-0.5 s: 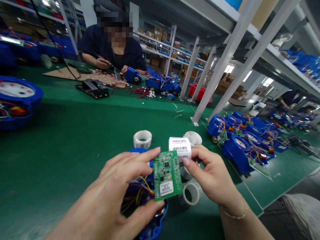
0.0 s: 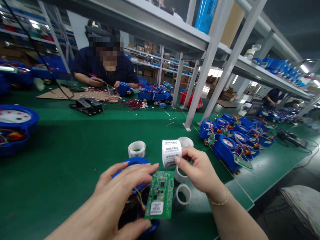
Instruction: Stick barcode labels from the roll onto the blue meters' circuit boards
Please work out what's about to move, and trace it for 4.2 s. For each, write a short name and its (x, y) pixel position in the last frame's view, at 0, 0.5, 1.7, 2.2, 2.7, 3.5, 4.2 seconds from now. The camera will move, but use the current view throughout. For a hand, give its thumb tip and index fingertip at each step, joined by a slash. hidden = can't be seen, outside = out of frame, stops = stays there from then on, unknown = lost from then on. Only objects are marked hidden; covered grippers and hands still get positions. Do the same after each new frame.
large roll of white barcode labels: (171, 153) (198, 174) (178, 179) (172, 177) (182, 183) (208, 193) (200, 196)
blue water meter with white dial: (138, 197) (143, 209) hidden hidden (153, 211) (146, 212) (140, 212)
green circuit board: (160, 195) outside stops
left hand: (140, 207)/(150, 179) (142, 233)/(150, 196) unknown
right hand: (175, 160)/(174, 162) (208, 184)/(203, 178) (187, 171)/(185, 177) (180, 169)/(178, 172) (184, 194)/(180, 199) (215, 197)/(209, 198) (207, 200)/(205, 197)

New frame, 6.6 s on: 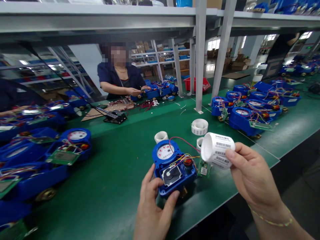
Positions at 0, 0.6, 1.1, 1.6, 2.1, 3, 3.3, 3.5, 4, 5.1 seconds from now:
large roll of white barcode labels: (218, 150) (221, 150) (200, 171) (185, 171) (188, 180) (168, 194) (162, 200) (162, 199) (166, 197) (162, 200)
blue water meter with white dial: (172, 167) (175, 167) (186, 157) stops
left hand: (171, 190)/(164, 186) (174, 190)/(164, 175) (193, 193)/(183, 171) (185, 169)/(183, 171) (188, 196)/(185, 182) (176, 203)/(172, 183) (166, 204)/(166, 184) (165, 200)/(163, 178) (167, 200)/(163, 186) (164, 195)/(159, 173)
right hand: (225, 151)/(223, 150) (229, 151)/(226, 150) (205, 163)/(205, 169) (204, 176)/(194, 167) (195, 182)/(197, 162) (184, 208)/(187, 177) (187, 202)/(189, 176) (187, 195)/(191, 169) (188, 200)/(189, 175) (197, 201)/(200, 166)

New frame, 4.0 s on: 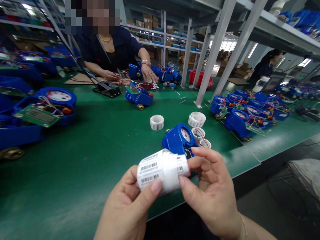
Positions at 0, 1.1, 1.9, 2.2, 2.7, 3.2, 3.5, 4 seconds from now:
left hand: (160, 175)/(156, 164) (158, 171)/(153, 151) (162, 174)/(159, 160) (169, 186)/(163, 166) (162, 186)/(160, 164) (164, 192)/(164, 169) (160, 188)/(160, 167) (162, 185)/(159, 167)
right hand: (181, 180)/(191, 153) (190, 181)/(202, 147) (187, 177)/(198, 147) (184, 178)/(196, 151) (186, 194)/(203, 173) (185, 188)/(202, 157) (182, 195)/(196, 161) (177, 192)/(188, 158)

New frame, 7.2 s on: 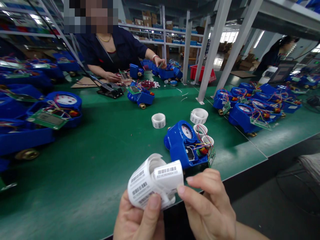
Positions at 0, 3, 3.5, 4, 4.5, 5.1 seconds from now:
large roll of white barcode labels: (150, 183) (115, 160) stops
green circuit board: (211, 155) (212, 154) (215, 141) stops
single white barcode label: (167, 172) (228, 115) (231, 126) (235, 139) (239, 155) (228, 158)
left hand: (159, 188)/(145, 173) (211, 167)/(208, 145) (206, 146)/(219, 122) (219, 149)/(217, 125) (219, 144)/(218, 125) (214, 150)/(222, 123)
right hand: (189, 188)/(180, 194) (226, 139)/(227, 122) (221, 122)/(220, 107) (220, 120)/(218, 107) (247, 151)/(247, 159) (234, 153)/(235, 163)

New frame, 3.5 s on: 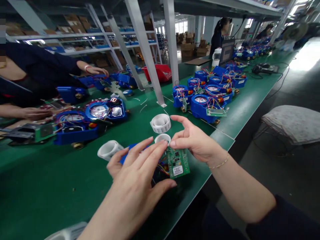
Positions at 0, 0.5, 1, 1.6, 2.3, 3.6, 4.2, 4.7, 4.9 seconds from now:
green circuit board: (178, 161) (177, 164) (176, 160) (178, 161) (179, 161) (119, 163) stops
single white barcode label: (181, 144) (188, 162) (196, 184) (187, 190) (185, 189) outside outside (122, 238) (122, 238)
left hand: (167, 177)/(168, 144) (176, 180)/(167, 147) (173, 176)/(168, 147) (173, 181)/(171, 143) (175, 181)/(174, 147) (112, 190)/(94, 163) (120, 203)/(95, 163) stops
right hand: (167, 147)/(169, 119) (164, 146)/(168, 119) (202, 176)/(207, 182) (191, 182)/(200, 187) (189, 179)/(203, 186) (143, 232)/(142, 237) (134, 232)/(134, 239) (134, 230)/(134, 235) (134, 229)/(133, 234)

